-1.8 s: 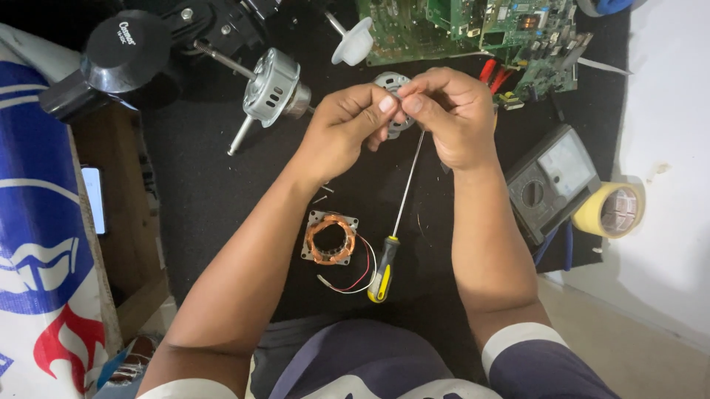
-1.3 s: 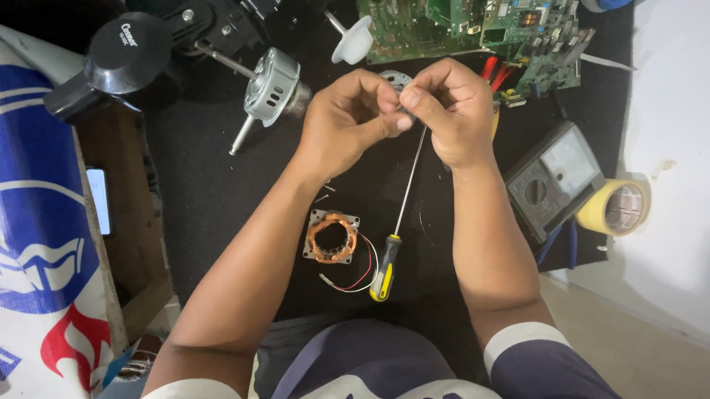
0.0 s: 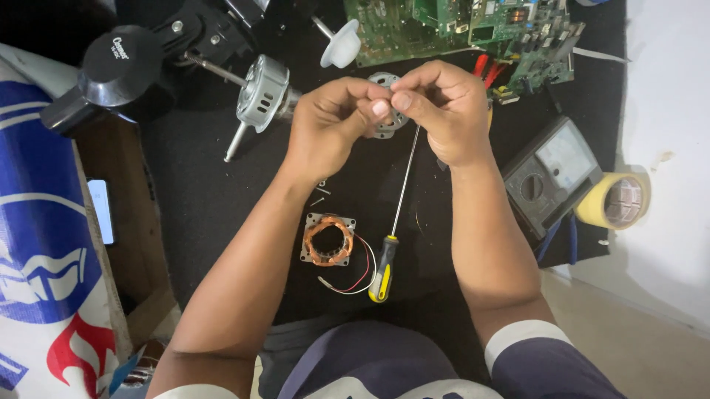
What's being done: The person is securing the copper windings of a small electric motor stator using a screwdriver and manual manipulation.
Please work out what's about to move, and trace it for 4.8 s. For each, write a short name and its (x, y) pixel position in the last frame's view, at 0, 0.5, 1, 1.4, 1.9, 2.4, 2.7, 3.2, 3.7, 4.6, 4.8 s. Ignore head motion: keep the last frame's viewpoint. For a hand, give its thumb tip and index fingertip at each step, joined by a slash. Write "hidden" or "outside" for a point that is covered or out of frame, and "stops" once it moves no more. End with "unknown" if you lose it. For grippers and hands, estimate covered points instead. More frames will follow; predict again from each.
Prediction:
left hand: (384, 105)/(387, 101) (389, 105)/(389, 89) (399, 112)/(390, 104) (388, 101)/(384, 88) (377, 96)/(373, 79) (397, 113)/(389, 88) (388, 103)/(385, 88) (390, 104)/(391, 91) (390, 110)/(386, 96) (397, 115)/(389, 96) (383, 103)/(378, 87)

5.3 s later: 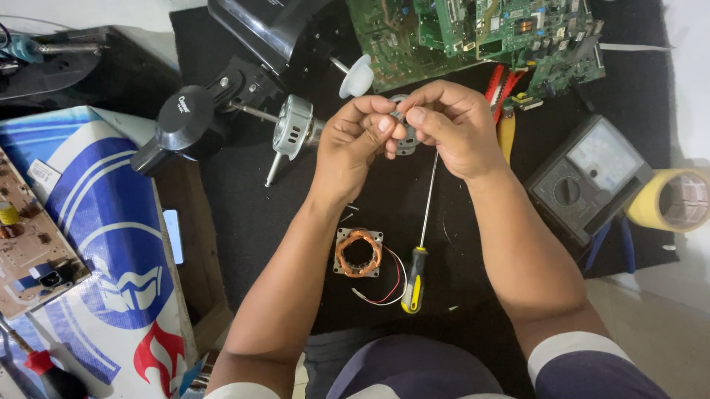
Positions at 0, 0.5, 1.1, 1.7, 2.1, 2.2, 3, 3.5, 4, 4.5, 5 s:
short thin copper wire: (399, 117) (406, 125) (403, 118) (403, 126) (403, 124) (405, 127) (401, 119) (404, 131) (400, 120) (408, 131) (401, 123)
left hand: (390, 120)/(393, 105) (404, 132)/(404, 110) (394, 125)/(398, 101) (402, 131)/(399, 106) (402, 127)/(398, 92) (408, 134)/(400, 95) (393, 125)/(390, 101) (407, 138)/(398, 105) (396, 123)/(397, 99) (413, 140)/(403, 109) (396, 130)/(393, 101)
right hand: (409, 112)/(403, 104) (407, 109)/(414, 110) (415, 112)/(405, 108) (404, 114)/(411, 117) (396, 118)/(403, 118) (402, 114)/(420, 120) (407, 120)/(396, 107) (401, 118)/(412, 119) (402, 120)/(397, 113) (402, 117)/(423, 121) (408, 117)/(400, 116)

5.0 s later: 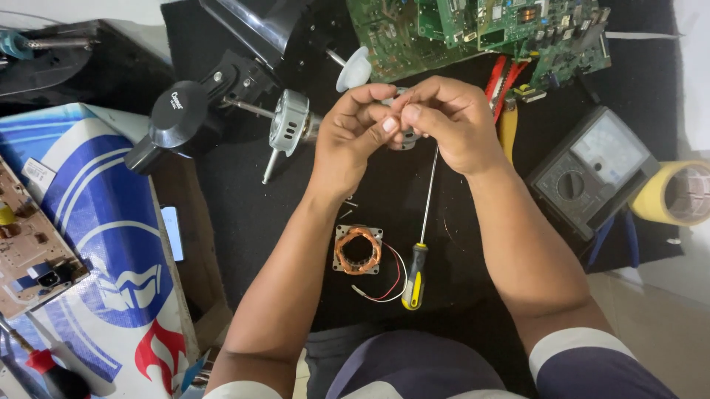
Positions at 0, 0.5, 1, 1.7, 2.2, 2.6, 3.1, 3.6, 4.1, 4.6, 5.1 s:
short thin copper wire: (399, 117) (402, 124) (398, 102) hidden hidden hidden hidden (417, 110) (409, 110) (419, 101) (421, 110)
left hand: (394, 124)/(391, 95) (404, 128)/(400, 104) (392, 118)/(394, 89) (405, 123)/(408, 92) (404, 131)/(402, 98) (406, 130)/(399, 99) (400, 122)/(402, 96) (406, 132)/(400, 92) (400, 130)/(399, 94) (400, 126)/(399, 94) (406, 131)/(403, 97)
right hand: (407, 110)/(398, 110) (398, 114)/(416, 117) (424, 102)/(414, 94) (448, 77)/(435, 73) (442, 85)/(420, 78) unknown

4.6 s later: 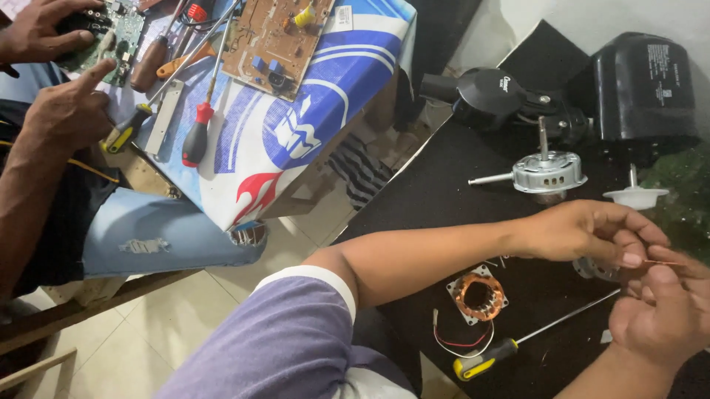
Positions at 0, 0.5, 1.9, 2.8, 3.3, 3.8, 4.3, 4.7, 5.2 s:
short thin copper wire: (662, 263) (647, 268) (640, 264) (666, 260) (651, 261) (648, 263) (652, 263) (658, 253) (659, 251)
left hand: (634, 263)/(662, 245) (632, 270)/(661, 249) (641, 267)/(661, 244) (647, 255)/(664, 241) (642, 259)/(665, 249) (644, 266)/(665, 251) (646, 267)/(666, 253) (648, 251)/(663, 237) (647, 249)/(662, 239)
right hand: (655, 272)/(656, 258) (655, 265)/(662, 281) (649, 258)/(659, 277) (661, 266)/(655, 253) (654, 262)/(661, 274) (654, 258)/(663, 274) (646, 262)/(665, 280) (671, 267)/(665, 254) (683, 266)/(664, 251)

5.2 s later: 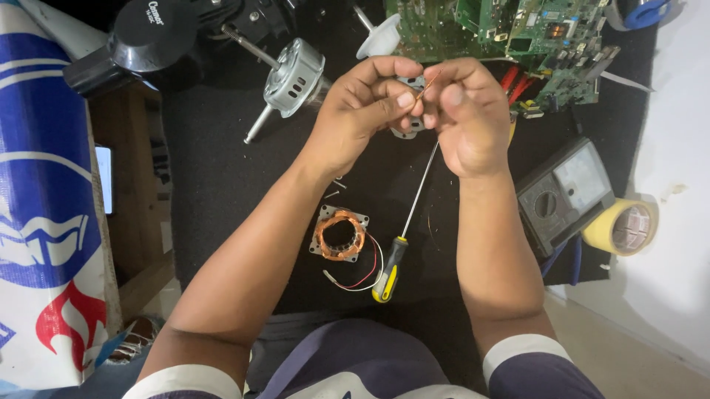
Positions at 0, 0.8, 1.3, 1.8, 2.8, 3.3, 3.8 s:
short thin copper wire: (425, 89) (437, 98) (438, 95) (433, 97) (424, 106) (428, 97) hidden
left hand: (411, 99)/(418, 75) (415, 111)/(423, 70) (422, 116)/(433, 79) (414, 122)/(419, 73) (420, 114)/(423, 82) (415, 111)/(421, 72) (412, 118)/(419, 125)
right hand: (448, 89)/(433, 80) (458, 94)/(435, 80) (449, 86)/(452, 95) (445, 98)/(434, 81) (429, 93)/(441, 100) (443, 101)/(420, 87) (432, 101)/(440, 107)

